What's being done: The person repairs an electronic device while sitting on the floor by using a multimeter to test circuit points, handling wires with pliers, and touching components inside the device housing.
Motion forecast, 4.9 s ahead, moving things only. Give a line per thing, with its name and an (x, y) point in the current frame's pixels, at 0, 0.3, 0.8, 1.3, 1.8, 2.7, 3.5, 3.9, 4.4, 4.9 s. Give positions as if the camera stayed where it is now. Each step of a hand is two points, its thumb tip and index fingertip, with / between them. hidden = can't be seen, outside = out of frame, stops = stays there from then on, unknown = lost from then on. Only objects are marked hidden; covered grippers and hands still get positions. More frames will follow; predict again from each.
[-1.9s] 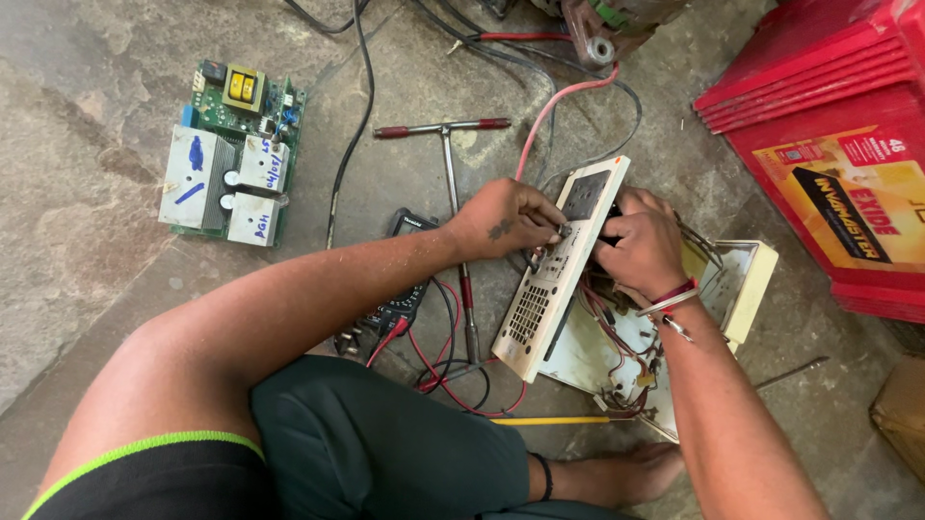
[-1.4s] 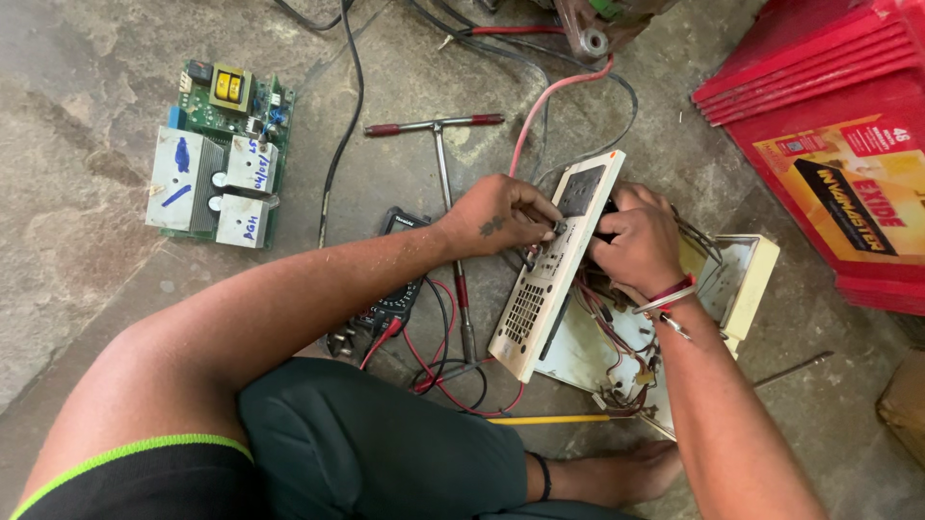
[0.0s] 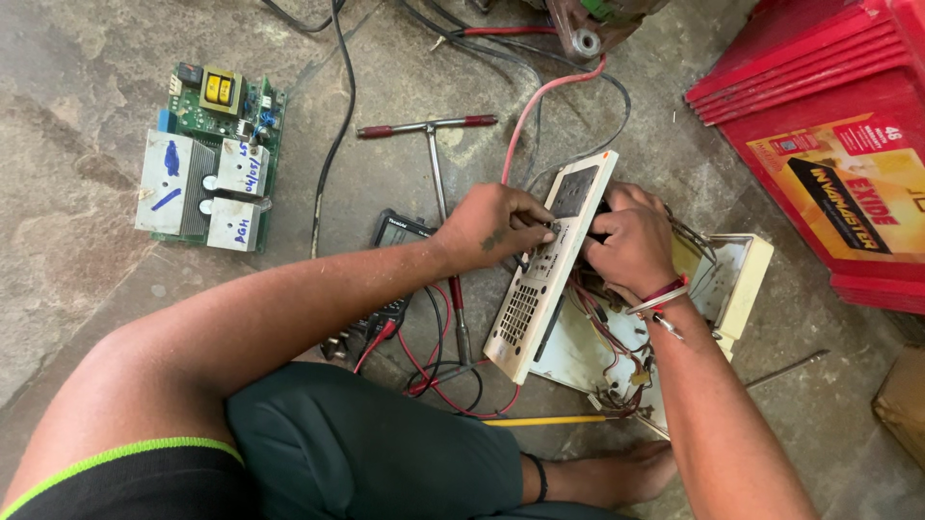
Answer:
open cream inverter housing: (610, 305) (610, 305) (610, 305) (609, 307) (612, 307) (615, 338) (608, 363) (636, 403) (680, 459) (695, 438)
left hand: (547, 240)/(546, 221) (545, 239)/(546, 220) (545, 237)/(550, 223) (542, 242)/(547, 225) (546, 244)/(549, 225) (464, 432)/(453, 412) (405, 412)/(406, 388) (463, 472)/(457, 451) (535, 505)/(520, 495) (574, 405)/(595, 383)
right hand: (577, 234)/(585, 228) (578, 234)/(584, 228) (576, 235)/(583, 228) (576, 238)/(579, 229) (578, 238)/(582, 230) (619, 275)/(623, 258) (510, 394)/(540, 380) (583, 479)/(596, 457) outside (657, 467)/(651, 452)

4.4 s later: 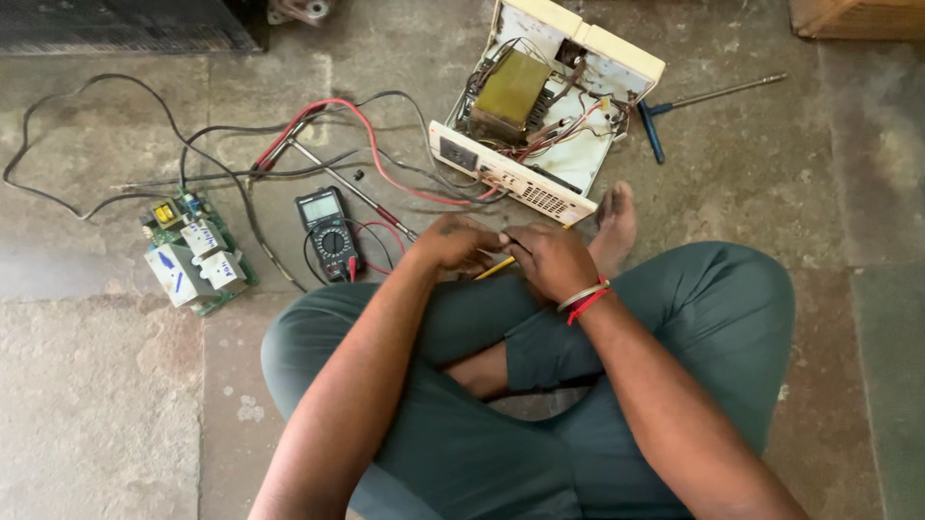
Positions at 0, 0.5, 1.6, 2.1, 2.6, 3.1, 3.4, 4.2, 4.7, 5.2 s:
open cream inverter housing: (542, 116) (553, 97) (512, 108) (530, 123) (540, 122) (547, 122) (544, 121) (546, 127) stops
left hand: (502, 238)/(500, 245) (463, 151)/(466, 126) (476, 149)/(481, 141) (497, 172)/(501, 150) (500, 168)/(518, 149) (501, 168)/(522, 145) (499, 169)/(516, 154) (506, 173)/(516, 158) stops
right hand: (507, 247)/(505, 234) (602, 156)/(593, 152) (530, 174)/(530, 175) (522, 181)/(519, 181) (524, 180)/(528, 174) stops

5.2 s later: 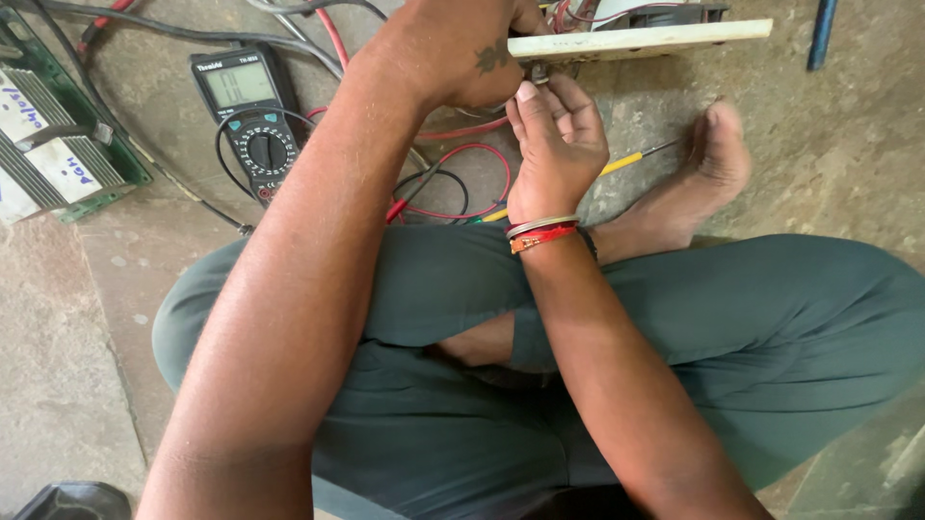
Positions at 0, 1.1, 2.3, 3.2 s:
open cream inverter housing: (613, 26) (620, 31) (629, 34) (631, 33)
left hand: (510, 85)/(536, 49) (518, 94)/(531, 65) (531, 80)/(536, 50) (527, 76)/(535, 49)
right hand: (529, 91)/(551, 74) (536, 80)/(523, 88) (556, 76)/(533, 88) (548, 90)/(561, 75)

